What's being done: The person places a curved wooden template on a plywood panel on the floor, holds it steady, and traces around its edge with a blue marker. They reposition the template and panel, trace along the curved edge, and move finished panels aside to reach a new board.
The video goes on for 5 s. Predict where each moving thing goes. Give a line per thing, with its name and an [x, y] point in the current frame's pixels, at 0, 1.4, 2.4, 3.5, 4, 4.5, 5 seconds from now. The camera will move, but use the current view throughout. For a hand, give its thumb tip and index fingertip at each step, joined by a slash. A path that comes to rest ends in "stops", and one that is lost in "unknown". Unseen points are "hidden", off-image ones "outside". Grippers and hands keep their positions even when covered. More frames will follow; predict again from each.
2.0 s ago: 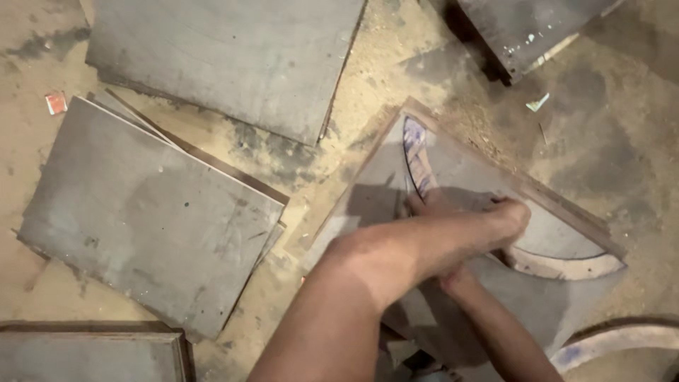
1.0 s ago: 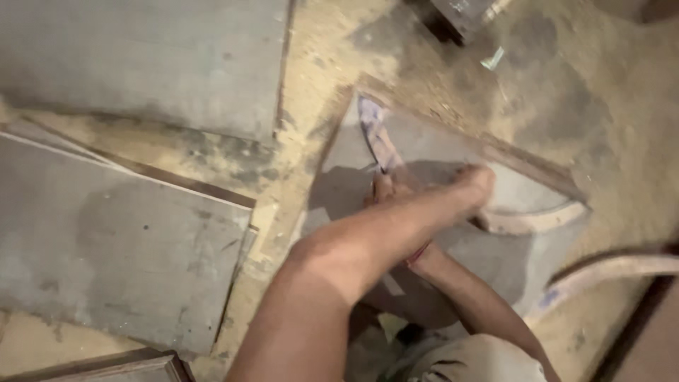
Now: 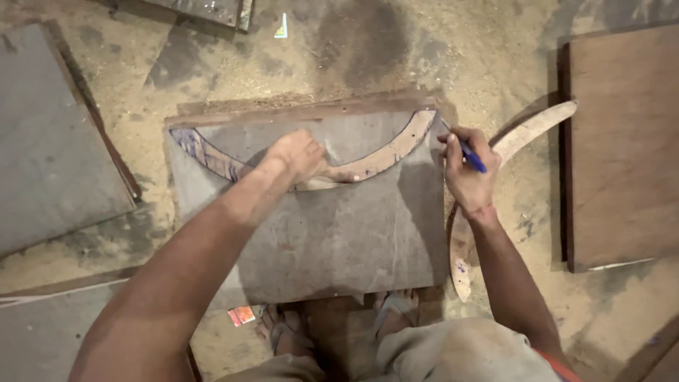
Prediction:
curved wooden template with blue-inked edges: [316, 180] [324, 177] [316, 216] [330, 219] stops
blue pen: [466, 150] [423, 203] [449, 171] [456, 186] [454, 179] [456, 179] [451, 185]
left hand: [312, 162]/[325, 174] [310, 156]/[341, 153] [236, 208]/[200, 173] [242, 212]/[195, 176] stops
right hand: [448, 137]/[450, 132] [406, 180]/[406, 168] [430, 167]/[449, 144] [433, 173]/[453, 157] stops

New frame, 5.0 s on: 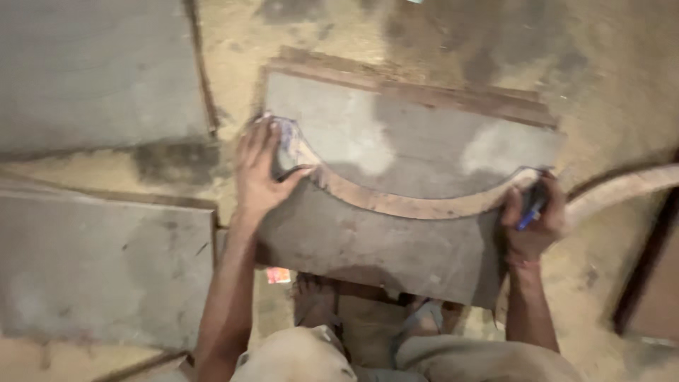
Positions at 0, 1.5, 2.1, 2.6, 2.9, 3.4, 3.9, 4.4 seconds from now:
blue pen: [533, 210] [526, 196] [568, 215] [403, 145] [315, 99] [327, 115] [333, 134] [400, 193]
left hand: [308, 169]/[275, 124] [413, 241]/[404, 197] [407, 251]/[412, 203] [413, 215]/[376, 185] [400, 226]/[417, 195] [402, 235]/[418, 200] [406, 252]/[407, 203] [395, 234]/[401, 220]
right hand: [515, 187]/[544, 177] [499, 182]/[542, 170] [553, 200]/[580, 187] [379, 144]/[376, 134] [294, 113]/[293, 105] [305, 122]/[302, 117] [317, 139]/[313, 130] [384, 201]/[381, 191]

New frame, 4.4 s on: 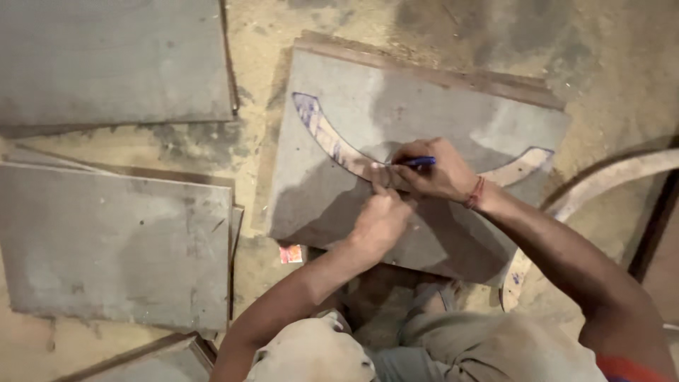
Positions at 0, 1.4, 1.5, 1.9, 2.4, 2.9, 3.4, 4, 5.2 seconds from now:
curved wooden template with blue-inked edges: [399, 178] [402, 186] [402, 187] [406, 186] [412, 186] [418, 186] [439, 189] [421, 190] [410, 191]
blue pen: [414, 162] [590, 136] [597, 141] [549, 224] [504, 219] [324, 152] [301, 151] [320, 180] [575, 215]
left hand: [405, 212]/[411, 199] [410, 234]/[422, 187] [406, 234]/[422, 187] [389, 206]/[422, 186] [415, 190]/[402, 181] [447, 192]/[424, 176] [440, 182]/[441, 179] [443, 193]/[434, 182] [421, 186]/[425, 192]
right hand: [399, 170]/[395, 161] [566, 152]/[560, 143] [573, 155]/[567, 148] [534, 199]/[532, 182] [491, 206]/[496, 192] [339, 183]/[333, 164] [292, 132]/[296, 129] [314, 165]/[321, 173] [564, 192]/[563, 188]

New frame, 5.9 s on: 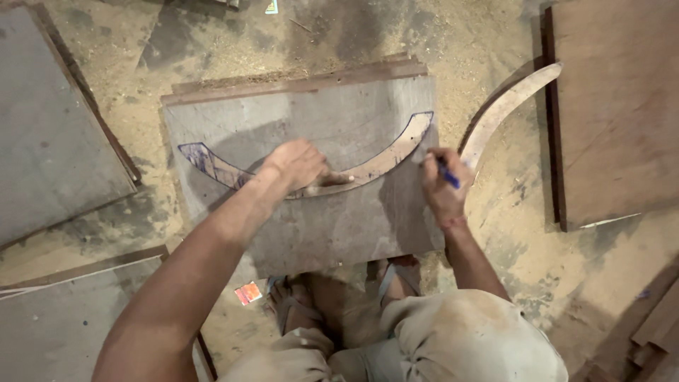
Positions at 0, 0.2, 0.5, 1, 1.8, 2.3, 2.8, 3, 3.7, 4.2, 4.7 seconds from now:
curved wooden template with blue-inked edges: [320, 187] [318, 187] [315, 186] [315, 187] [319, 213] [318, 219] [325, 218] [331, 217] [323, 220] [318, 223] [324, 221]
blue pen: [446, 174] [406, 199] [384, 208] [436, 145] [435, 176] [435, 184] stops
left hand: [320, 171]/[310, 176] [321, 175]/[313, 176] [324, 177]/[337, 173] [241, 180]/[195, 146] [246, 209]/[199, 175] [248, 219]/[201, 183] [250, 221]/[198, 185] [252, 220]/[199, 186] [253, 224]/[201, 190] stops
right hand: [432, 150]/[426, 152] [396, 185]/[393, 181] [374, 196]/[374, 188] [421, 135]/[434, 113] [421, 162]/[430, 146] [422, 171]/[430, 154] stops

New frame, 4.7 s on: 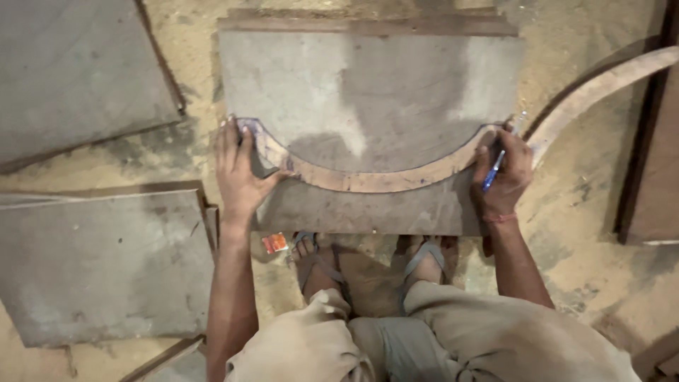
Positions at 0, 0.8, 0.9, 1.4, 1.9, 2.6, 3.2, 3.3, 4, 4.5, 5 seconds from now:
blue pen: [496, 166] [490, 162] [490, 164] [493, 164] [430, 133] [259, 87] [287, 117] [288, 122] [426, 170] [513, 121] [535, 108]
left hand: [290, 172]/[247, 129] [300, 167]/[273, 141] [328, 182]/[303, 157] [390, 232]/[386, 182] [380, 215]/[385, 176] [369, 209]/[380, 177] [370, 208]/[375, 175] [370, 212]/[377, 177] [368, 212]/[383, 181] [379, 227]/[386, 186] [380, 230]/[386, 188]
right hand: [485, 147]/[499, 132] [466, 148]/[492, 133] [467, 148]/[494, 131] [467, 148]/[495, 129] [405, 118]/[399, 101] [238, 105]/[235, 101] [263, 120]/[260, 112] [264, 126]/[261, 118] [410, 175]/[406, 169] [504, 133]/[496, 132] [518, 121]/[506, 121]

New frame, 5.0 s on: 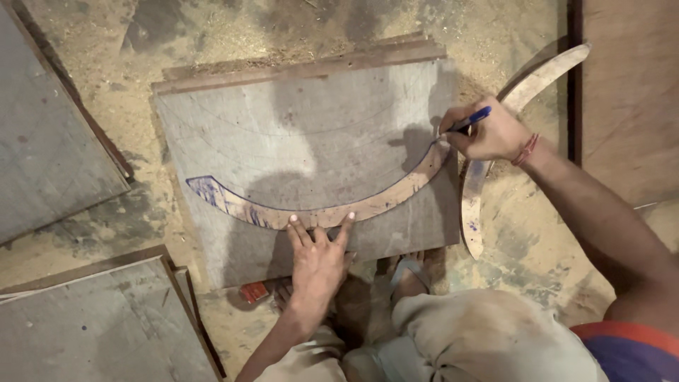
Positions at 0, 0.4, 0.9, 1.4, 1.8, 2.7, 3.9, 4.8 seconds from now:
curved wooden template with blue-inked edges: [323, 218] [324, 218] [340, 212] [346, 202] [353, 195] [373, 190] [332, 216] [335, 219]
blue pen: [468, 120] [494, 122] [445, 208] [442, 206] [319, 263] [200, 214] [462, 211] [479, 185]
left hand: [353, 256]/[350, 214] [356, 257]/[350, 213] [321, 220]/[351, 205] [357, 197]/[337, 187] [357, 194]/[349, 187] [363, 193]/[357, 179] [352, 207]/[328, 199] [338, 205]/[356, 207]
right hand: [456, 133]/[446, 134] [476, 133]/[471, 133] [429, 190]/[427, 175] [420, 188]/[419, 176] [302, 248]/[280, 239] [194, 197]/[192, 192] [434, 197]/[434, 192] [460, 162]/[459, 158]

